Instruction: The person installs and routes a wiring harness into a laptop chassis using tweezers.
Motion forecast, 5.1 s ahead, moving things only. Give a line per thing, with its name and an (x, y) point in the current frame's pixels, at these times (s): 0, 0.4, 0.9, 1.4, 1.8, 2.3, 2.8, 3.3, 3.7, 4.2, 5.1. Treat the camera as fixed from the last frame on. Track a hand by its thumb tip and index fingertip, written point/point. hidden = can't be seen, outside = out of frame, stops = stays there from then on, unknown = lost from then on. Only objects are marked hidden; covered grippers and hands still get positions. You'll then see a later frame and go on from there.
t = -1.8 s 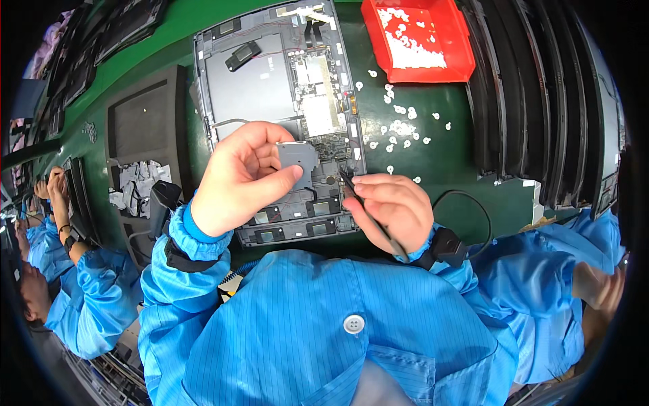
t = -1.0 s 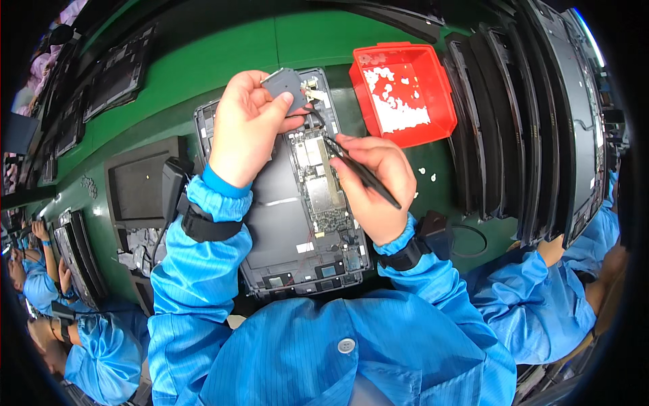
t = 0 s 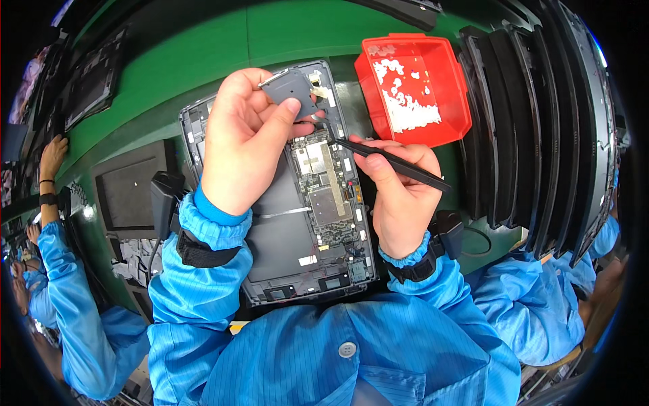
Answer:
black tweezers: (393, 163) (394, 164) (394, 163) (394, 163) (397, 168) (392, 179) (377, 202) (372, 197) (393, 181) (381, 229) hidden
gray laptop chassis: (282, 191) (282, 191) (282, 191) (282, 191) (282, 191) (282, 191) (282, 191) (282, 191) (282, 191) (280, 208) (173, 87)
small gray module with cable: (289, 90) (287, 91) (286, 90) (288, 91) (304, 95) (297, 97) (293, 97) (301, 96) (301, 92) (301, 92) hidden
left hand: (292, 100)/(288, 78) (290, 99)/(289, 79) (288, 99)/(285, 78) (289, 98)/(286, 78) (303, 108)/(289, 85) (291, 111)/(278, 87) (288, 112)/(277, 90) (316, 135)/(284, 81) (296, 133)/(266, 69) (212, 204)/(188, 181) (142, 98)/(148, 102)
right hand: (367, 160)/(389, 151) (366, 160)/(386, 151) (363, 160)/(385, 149) (364, 160)/(385, 153) (364, 154)/(386, 158) (359, 161)/(380, 168) (347, 172)/(369, 183) (346, 172)/(370, 183) (361, 160)/(385, 156) (357, 218)/(364, 212) outside

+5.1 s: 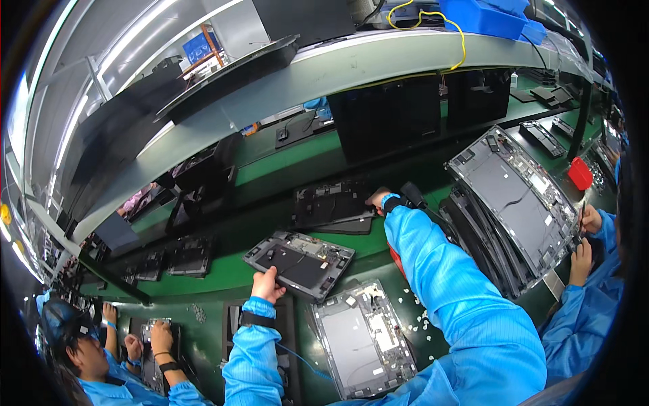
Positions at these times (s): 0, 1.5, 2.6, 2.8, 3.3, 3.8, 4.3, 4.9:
black tweezers: hidden (391, 367) (433, 283) (436, 259) (429, 329) (424, 338) (422, 344) (432, 337)
gray laptop chassis: (299, 264) (310, 251) stops
gray laptop chassis: (331, 203) (354, 312) (353, 317) stops
left hand: (272, 266)/(274, 270) (314, 322)/(307, 304) (390, 336)/(389, 332) (390, 339)/(389, 336) (384, 341)/(386, 337) (385, 347)/(390, 340) (386, 352)/(391, 342) (386, 353)/(393, 340)
right hand: (363, 202)/(370, 205) (368, 380)/(359, 384) (419, 287)/(421, 283) (427, 258)/(433, 257) (410, 336)/(419, 328) (405, 343)/(416, 337) (404, 345)/(417, 341) (413, 344)/(422, 333)

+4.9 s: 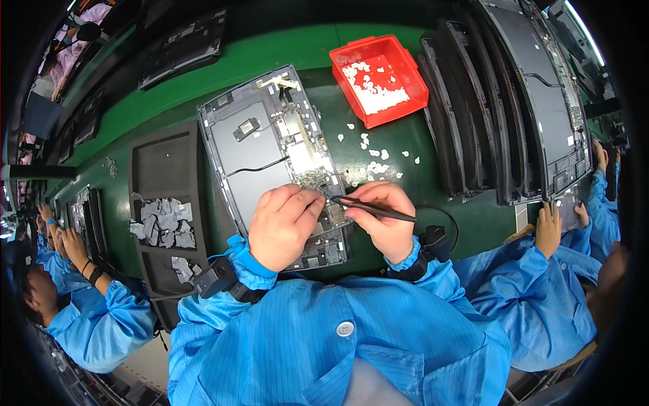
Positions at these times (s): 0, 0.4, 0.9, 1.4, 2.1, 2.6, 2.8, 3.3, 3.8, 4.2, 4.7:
black tweezers: (375, 209) (362, 220) (359, 226) (359, 225) (358, 227) (364, 220) (365, 218) (401, 194) (352, 137) (335, 144) (348, 129)
small gray module with cable: hidden hidden hidden hidden hidden hidden hidden (154, 204) (234, 91) (271, 86) (271, 86)
left hand: (311, 218)/(322, 200) (313, 222)/(322, 204) (313, 221)/(323, 202) (313, 222)/(323, 202) (313, 221)/(321, 202) (180, 200)/(181, 184) (188, 212)/(179, 196) (157, 209)/(151, 205) (236, 100)/(232, 83) (274, 90)/(270, 77) (275, 94)/(269, 80)
right hand: (348, 213)/(362, 200) (337, 217)/(354, 213) (335, 218)/(352, 216) (334, 219)/(351, 215) (333, 217)/(350, 217) (342, 213)/(358, 212) (342, 211)/(359, 209) (371, 188)/(382, 176) (325, 138)/(335, 122) (317, 138)/(325, 129) (325, 128)/(337, 120)

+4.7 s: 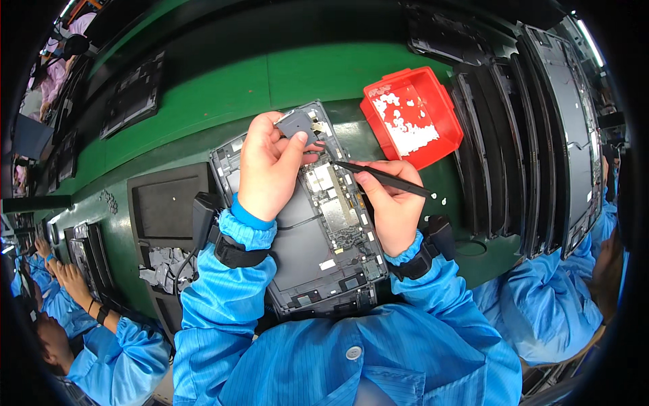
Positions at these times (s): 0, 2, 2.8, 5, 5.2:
black tweezers: (383, 178) (383, 190) (372, 192) (422, 230) (419, 230)
gray laptop chassis: (299, 209) (299, 209) (299, 209) (250, 46) (206, 78)
small gray module with cable: (296, 125) (303, 130) (307, 134) hidden hidden
left hand: (301, 135)/(292, 116) (309, 140)/(295, 125) (323, 159)/(294, 126) (233, 46)/(216, 41) (333, 37)/(313, 38)
right hand: (358, 175)/(370, 166) (355, 174)/(366, 175) (348, 177)/(361, 177) (409, 207)/(422, 193) (401, 209)/(417, 196)

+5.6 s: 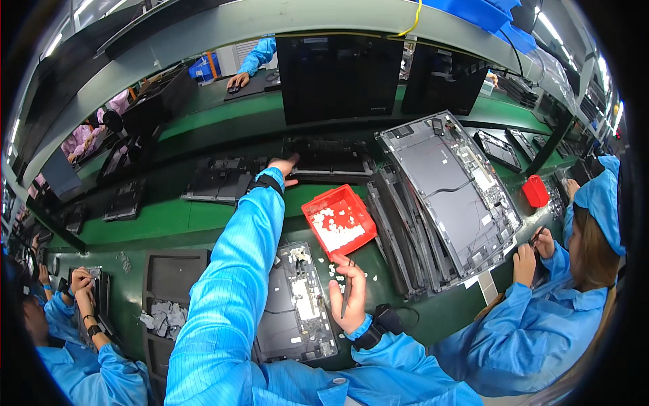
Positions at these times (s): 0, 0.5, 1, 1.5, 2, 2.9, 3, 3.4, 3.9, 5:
black tweezers: (345, 296) (369, 301) (380, 298) (345, 321) (338, 335) (349, 234) (352, 231) (363, 314) (354, 333) (354, 343)
gray laptop chassis: (327, 158) (264, 155) (285, 299) stops
left hand: (298, 154)/(290, 160) (209, 144)/(215, 148) (253, 249)/(251, 248) (314, 324)/(317, 318) (313, 327)/(315, 323) (318, 327)/(320, 322) (317, 328)/(320, 322) (308, 332)/(313, 326) (312, 338)/(316, 332) (311, 346)/(320, 334)
right hand: (332, 282)/(338, 270) (360, 280)/(369, 268) (371, 275)/(371, 264) (333, 319)/(334, 315) (325, 328)/(328, 325) (345, 244)/(347, 240) (346, 233)/(351, 230) (342, 320)/(349, 309) (336, 335)/(346, 329) (337, 341)/(353, 338)

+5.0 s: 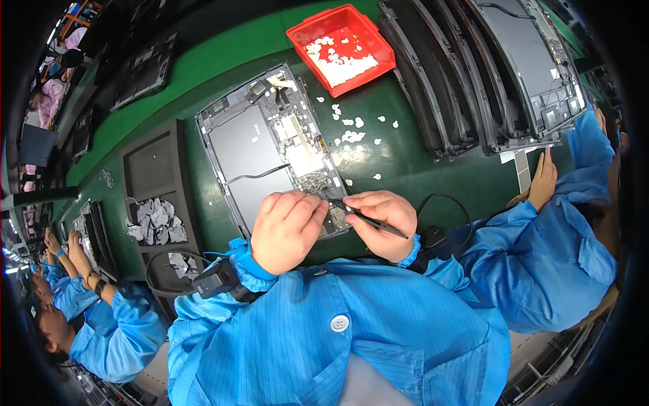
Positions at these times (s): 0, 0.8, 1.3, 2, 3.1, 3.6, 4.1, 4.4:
black tweezers: (370, 219) (387, 195) (376, 185) (361, 151) (344, 129) (349, 127) stops
small gray module with cable: hidden hidden (158, 223) (150, 142) (263, 89) (265, 92) (272, 94) (272, 94)
left hand: (313, 224)/(324, 206) (175, 192)/(179, 179) (160, 219)/(148, 220) (153, 138)/(150, 132) (277, 98)/(264, 81) (279, 99)/(265, 81) (283, 102)/(268, 85) (283, 102)/(267, 84)
right hand: (348, 216)/(368, 212) (366, 196)/(377, 185) (356, 188)/(359, 173) (334, 155)/(344, 137) (323, 131)/(336, 126) (324, 127)/(334, 122) stops

